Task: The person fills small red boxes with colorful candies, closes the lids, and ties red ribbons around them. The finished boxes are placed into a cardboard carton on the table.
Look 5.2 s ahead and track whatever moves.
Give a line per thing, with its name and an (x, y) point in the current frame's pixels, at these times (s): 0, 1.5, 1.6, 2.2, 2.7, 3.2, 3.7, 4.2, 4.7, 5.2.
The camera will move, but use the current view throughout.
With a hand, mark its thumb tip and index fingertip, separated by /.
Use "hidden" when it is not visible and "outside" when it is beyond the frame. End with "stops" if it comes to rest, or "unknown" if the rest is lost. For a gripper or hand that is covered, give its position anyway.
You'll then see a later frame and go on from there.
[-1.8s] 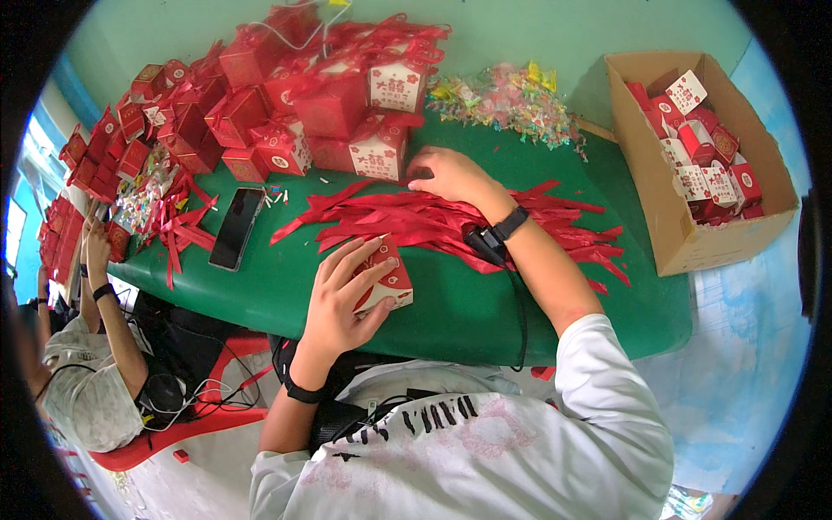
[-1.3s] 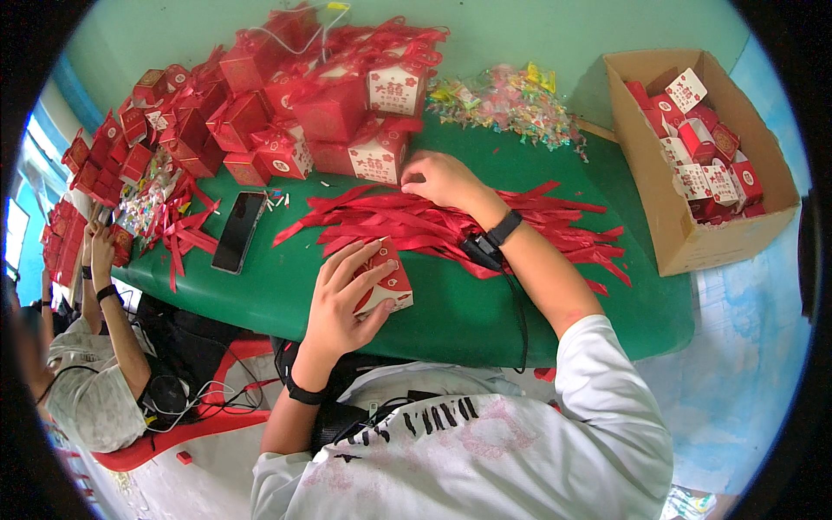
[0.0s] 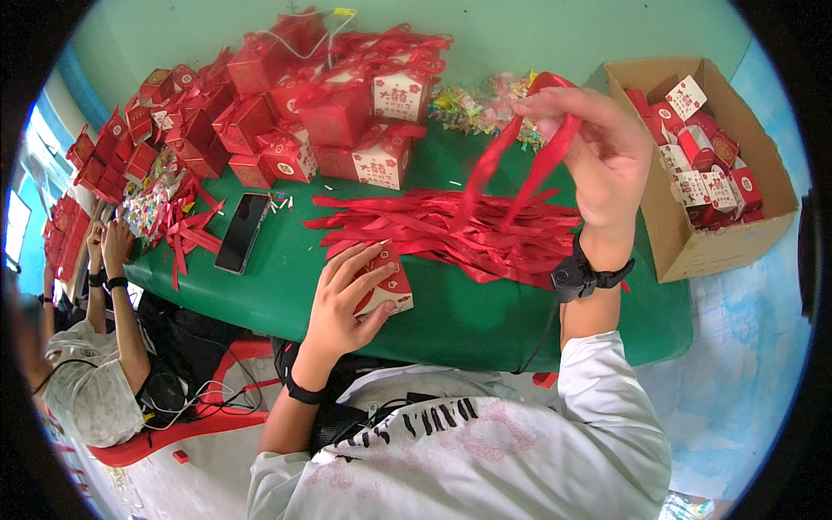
small red and white gift box: (382, 281) (380, 286) (379, 286) (382, 280) (379, 281) (381, 281) (353, 282) (353, 283) (355, 284) (366, 276)
red satin ribbon: (536, 99) (476, 145) (484, 138) (516, 103) (483, 136) (477, 173) (386, 246) (373, 254) (366, 247) (332, 265)
left hand: (389, 306)/(391, 267) (387, 310)/(386, 272) (387, 310)/(386, 272) (388, 305)/(388, 267) (388, 305)/(387, 268) (388, 306)/(387, 267) (361, 304)/(339, 251) (341, 271)/(342, 257) (346, 266)/(344, 262) (251, 276)/(261, 271)
right hand: (546, 132)/(530, 88) (450, 121)/(437, 124) (462, 106)/(447, 109) (509, 76)/(494, 80) (500, 61)/(482, 75) (473, 92)/(468, 120) (378, 237)/(386, 235) (378, 243)/(384, 244) (362, 257)/(365, 242) (386, 278)/(369, 248)

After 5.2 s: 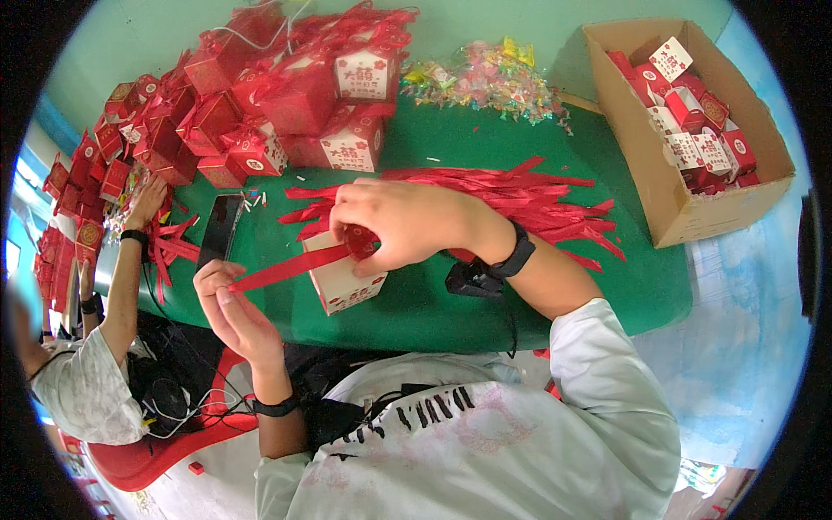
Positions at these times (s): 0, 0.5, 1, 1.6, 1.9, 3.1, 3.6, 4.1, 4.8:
small red and white gift box: (346, 268) (332, 275) (322, 276) (324, 276) (324, 274) (325, 272) stops
red satin ribbon: (309, 261) (337, 255) (319, 260) (309, 241) (305, 248) (306, 250) (314, 245) (319, 251) (319, 243)
left hand: (228, 284)/(238, 277) (311, 274)/(310, 270) (313, 284)/(304, 272) (277, 274)/(267, 248) (267, 277)/(261, 244) (267, 271)/(274, 249) (300, 261)/(284, 236) (253, 283)/(244, 256) (247, 274)/(239, 255)
right hand: (367, 268)/(346, 239) (352, 287)/(322, 250) (317, 292)/(328, 263) (313, 244)/(320, 237) (309, 252)/(315, 243) (310, 253)/(315, 245) (313, 262)/(319, 245) (338, 169)/(341, 176) (395, 154)/(395, 146)

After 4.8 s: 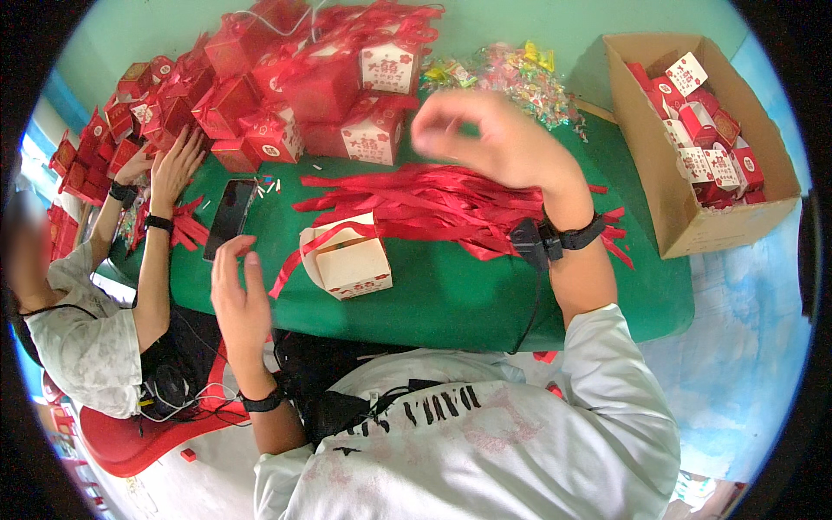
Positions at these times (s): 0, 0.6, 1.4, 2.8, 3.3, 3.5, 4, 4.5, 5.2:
small red and white gift box: (350, 257) (353, 258) (362, 257) (364, 261) (364, 261) (363, 259) (364, 257) (364, 258) (366, 265)
red satin ribbon: (338, 230) (354, 244) (358, 246) (352, 243) (350, 242) (351, 239) (344, 249) (342, 256) (352, 246)
left hand: (256, 260)/(249, 240) (337, 265)/(318, 229) (327, 279)/(321, 279) (336, 244)/(325, 248) (332, 240)/(322, 245) (324, 243)/(313, 258) (314, 252)/(321, 266) (312, 257)/(311, 270) (345, 252)/(346, 248)
right hand: (422, 145)/(420, 138) (378, 246)/(383, 226) (384, 236)/(391, 223) (367, 245)/(383, 235) (373, 239)/(383, 231) (372, 240)/(382, 231) (371, 240)/(382, 234) (373, 240)/(386, 236) (370, 248)/(377, 239)

